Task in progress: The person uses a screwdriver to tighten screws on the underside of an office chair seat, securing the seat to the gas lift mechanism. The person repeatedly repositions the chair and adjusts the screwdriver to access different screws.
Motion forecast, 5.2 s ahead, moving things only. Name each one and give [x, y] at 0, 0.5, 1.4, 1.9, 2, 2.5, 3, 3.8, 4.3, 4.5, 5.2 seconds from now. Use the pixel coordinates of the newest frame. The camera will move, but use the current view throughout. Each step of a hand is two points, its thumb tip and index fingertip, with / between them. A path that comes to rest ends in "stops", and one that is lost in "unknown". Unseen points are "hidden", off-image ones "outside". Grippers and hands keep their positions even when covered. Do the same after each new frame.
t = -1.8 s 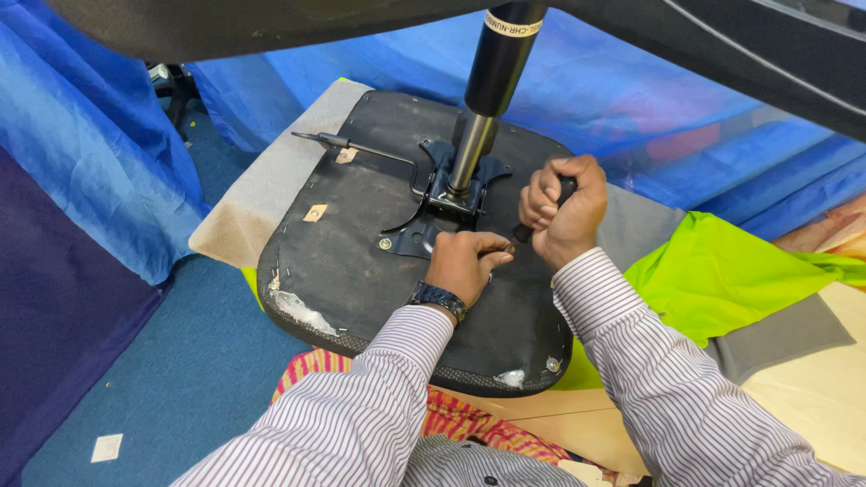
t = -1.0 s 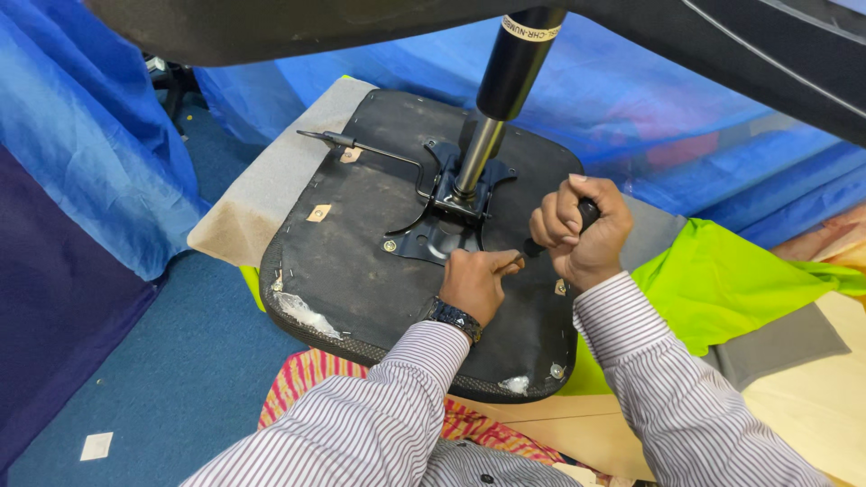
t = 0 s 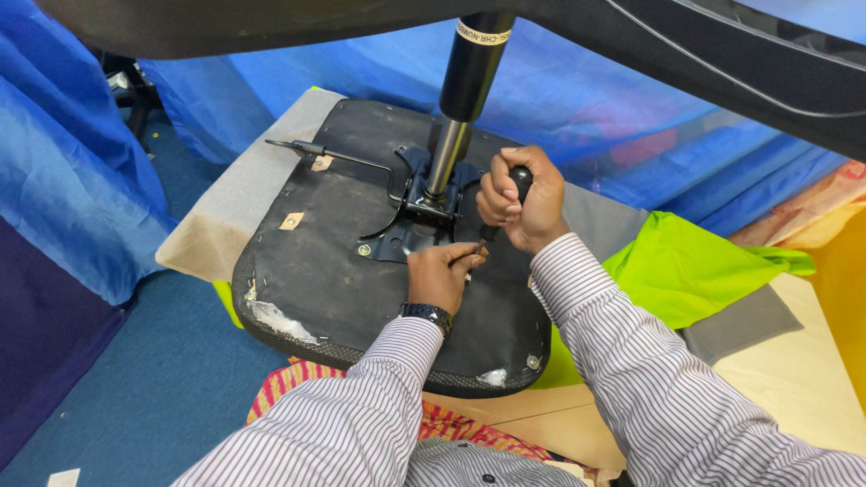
black-handled screwdriver: [501, 211] [503, 217] [502, 223] [502, 223] [497, 221] [511, 224] [489, 216] [494, 214] [475, 211] [481, 216] [509, 218]
right hand: [513, 145]/[521, 190] [521, 156]/[520, 198] [529, 172]/[526, 204] [535, 163]/[523, 193] [511, 164]/[506, 196] [543, 166]/[533, 206] [508, 156]/[495, 191] [518, 154]/[505, 186] [484, 151]/[479, 180] [465, 156]/[496, 185] [549, 148]/[534, 181]

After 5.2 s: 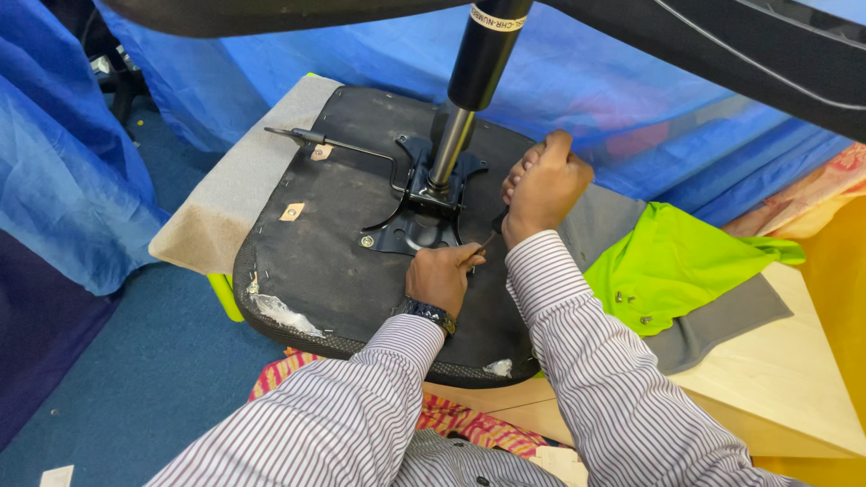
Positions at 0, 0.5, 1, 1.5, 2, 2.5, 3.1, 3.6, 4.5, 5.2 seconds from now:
black-handled screwdriver: [514, 202] [563, 227] [556, 229] [550, 232] [544, 234] [544, 234] [544, 234] [536, 199] [510, 203] [505, 191]
chair base with gas lift and mounting plate: [468, 101] [468, 101] [468, 101] [468, 101] [460, 70] [477, 56] [471, 60] [450, 83] stops
left hand: [482, 256]/[480, 245] [416, 223]/[414, 210] [404, 207]/[388, 210] [401, 207]/[388, 209] [492, 85]/[473, 107] [485, 74]/[477, 82] [486, 68]/[475, 76] [433, 209]/[438, 193] [475, 247]/[480, 239] [476, 224]/[488, 220]
right hand: [558, 130]/[542, 164] [631, 147]/[608, 166] [457, 242]/[463, 244] [456, 239]/[465, 241] [488, 192]/[495, 186] [491, 190]/[496, 182] [495, 195]/[498, 187] [544, 136]/[538, 144] [532, 135]/[521, 137] [526, 143]/[526, 164]

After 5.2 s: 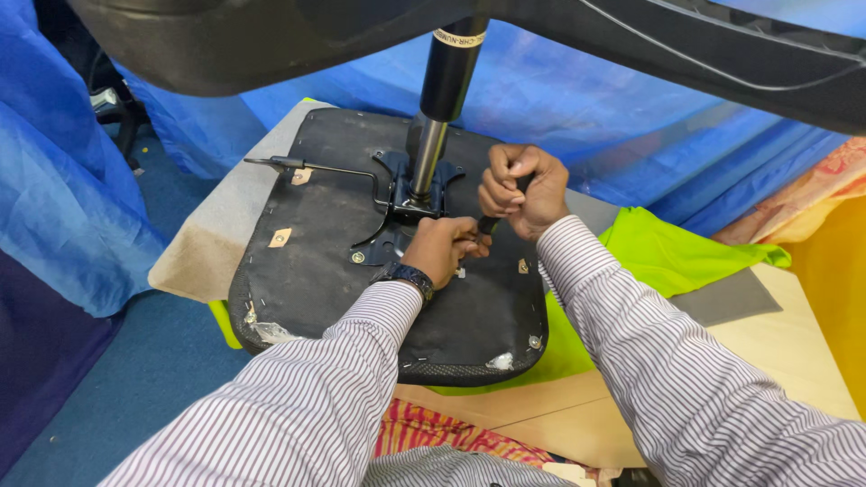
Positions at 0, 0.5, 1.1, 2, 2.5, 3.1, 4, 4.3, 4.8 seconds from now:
black-handled screwdriver: [498, 211] [496, 216] [509, 218] [504, 202] [498, 205] [511, 228] hidden hidden hidden
left hand: [473, 243]/[484, 238] [471, 248]/[483, 245] [480, 249]/[488, 234] [479, 254]/[484, 236] [483, 253]/[473, 234] [447, 162]/[423, 149] [450, 153]/[422, 141] [413, 170]/[384, 151] [407, 209]/[389, 188]
right hand: [515, 165]/[517, 184] [514, 139]/[540, 178] [543, 140]/[559, 184] [507, 196]/[495, 158] [497, 200]/[476, 158] [488, 214]/[506, 192] [482, 221]/[487, 202] [470, 222]/[486, 206] [460, 227]/[476, 204]

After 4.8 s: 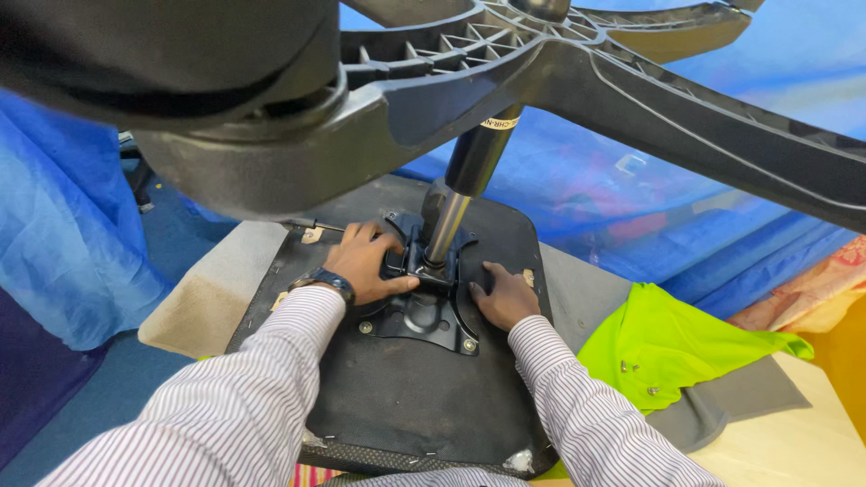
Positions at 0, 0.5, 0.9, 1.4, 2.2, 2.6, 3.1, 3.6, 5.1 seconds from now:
black-handled screwdriver: hidden [478, 267] [415, 268] [389, 263] [390, 265] [389, 270] [388, 266] [389, 262] [388, 247]
left hand: [417, 272]/[400, 246] [365, 285]/[376, 273] [379, 307]/[382, 291] [373, 304]/[368, 287] [386, 291]/[391, 275] [380, 286]/[390, 282] [381, 289]/[389, 283] [383, 287]/[389, 274] [392, 299]/[373, 280]
right hand: [470, 285]/[487, 260] [526, 190]/[529, 239] [433, 198]/[439, 234] [385, 167]/[396, 207] [381, 187]/[420, 217] [377, 187]/[411, 227] [368, 198]/[410, 221] [373, 188]/[419, 212] [386, 233]/[382, 179]

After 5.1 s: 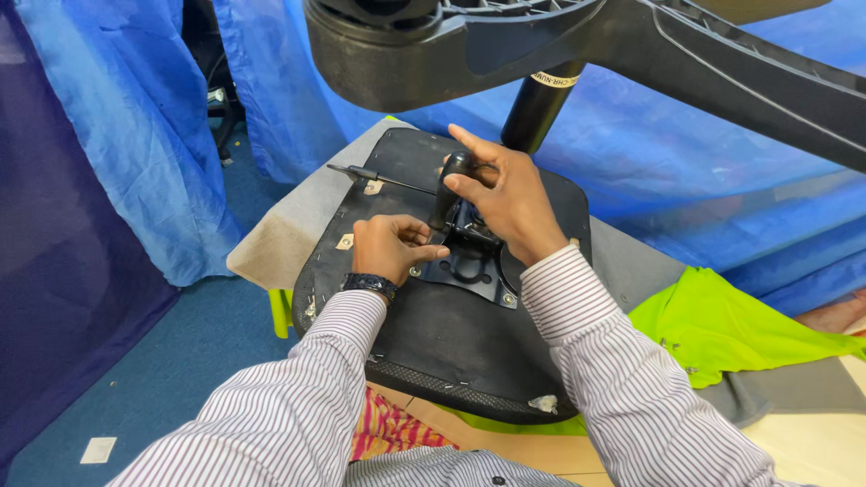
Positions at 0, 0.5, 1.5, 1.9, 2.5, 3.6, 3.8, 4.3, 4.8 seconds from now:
black-handled screwdriver: [448, 196] [565, 284] [504, 268] hidden hidden hidden hidden [505, 265] [530, 272]
left hand: [444, 253]/[428, 236] [443, 250]/[425, 248] [439, 250]/[419, 254] [444, 248]/[422, 251] [447, 249]/[429, 251] [440, 254]/[429, 256] [439, 256]/[430, 258] [439, 255]/[430, 259] [440, 252]/[428, 250]
right hand: [447, 182]/[448, 135] [542, 230]/[546, 234] [485, 254]/[500, 245] [490, 251]/[506, 240] [496, 255]/[509, 247] [489, 261]/[503, 252] [489, 261]/[504, 252] [488, 260]/[503, 251] [503, 268]/[520, 257]

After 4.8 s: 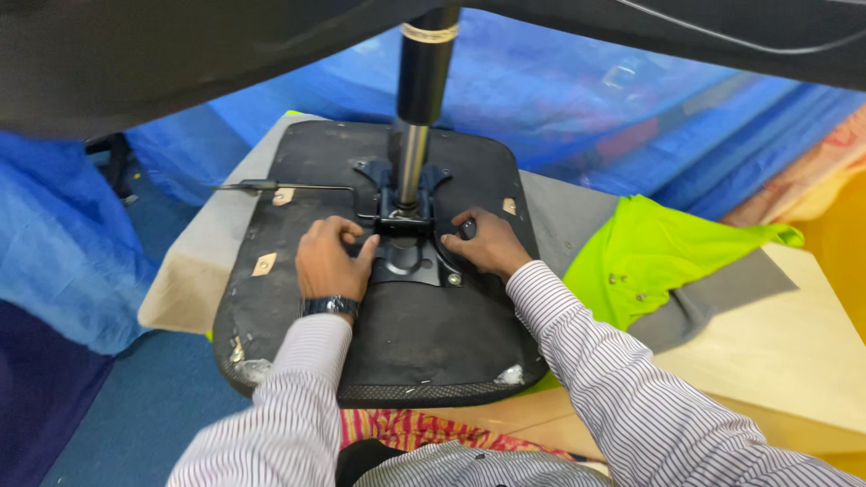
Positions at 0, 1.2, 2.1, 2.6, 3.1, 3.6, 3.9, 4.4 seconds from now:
black-handled screwdriver: [474, 235] [663, 333] [546, 257] [527, 243] [528, 249] [526, 248] [524, 212] [480, 169]
silver screw: [614, 279] [630, 283] [499, 234] [489, 237] [487, 236] [486, 235] [484, 187] [453, 167]
silver screw: [641, 296] [559, 296] [409, 216] [385, 187] [366, 163] stops
left hand: [372, 235]/[358, 236] [580, 294]/[575, 288] [416, 221]/[398, 212] [359, 147]/[351, 145] [365, 157]/[354, 153] [367, 167]/[359, 155] stops
right hand: [445, 237]/[461, 223] [629, 284]/[636, 290] [509, 232]/[509, 225] [492, 241]/[496, 235] [487, 240]/[492, 234] [486, 240]/[490, 234] [486, 194]/[484, 183] [453, 164]/[458, 156]

